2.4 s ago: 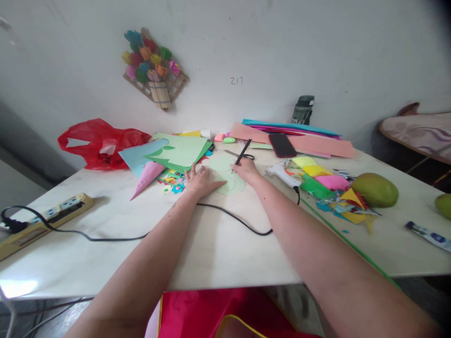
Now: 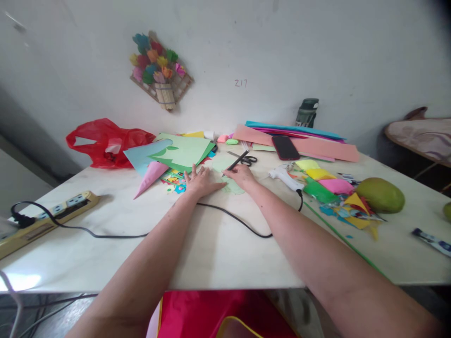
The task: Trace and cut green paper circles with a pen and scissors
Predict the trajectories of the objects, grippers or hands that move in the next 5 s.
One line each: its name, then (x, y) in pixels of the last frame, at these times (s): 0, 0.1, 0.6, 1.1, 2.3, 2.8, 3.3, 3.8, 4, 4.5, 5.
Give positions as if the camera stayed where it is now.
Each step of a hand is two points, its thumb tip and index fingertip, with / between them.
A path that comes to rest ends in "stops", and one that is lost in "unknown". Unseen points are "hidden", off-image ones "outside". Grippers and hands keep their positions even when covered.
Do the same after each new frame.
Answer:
black pen: (236, 161) (236, 162) (236, 161) (236, 162) (238, 160) (240, 159) (242, 158) (244, 158) (244, 157) (246, 158) (236, 163)
right hand: (223, 171)/(225, 173) (223, 172)/(225, 174) (222, 172)/(225, 175) (223, 171)/(224, 172) (224, 170)/(226, 172) (227, 170)/(228, 171) (228, 169)/(229, 170) (230, 167)/(231, 170) (230, 167)/(232, 170) (232, 163)/(232, 166) (227, 171)/(230, 171)

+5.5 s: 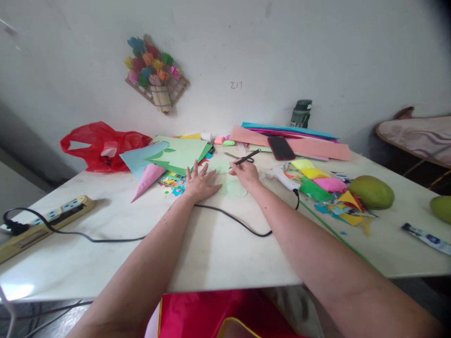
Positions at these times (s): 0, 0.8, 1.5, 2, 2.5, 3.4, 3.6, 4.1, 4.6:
black pen: (245, 159) (251, 155) (257, 151) (256, 152) (253, 153) (235, 162) (234, 162) stops
right hand: (230, 163)/(230, 165) (234, 158)/(234, 161) (240, 151)/(239, 155) (239, 152)/(239, 156) (236, 157)/(236, 161) (222, 172)/(223, 174) (221, 173)/(223, 175) stops

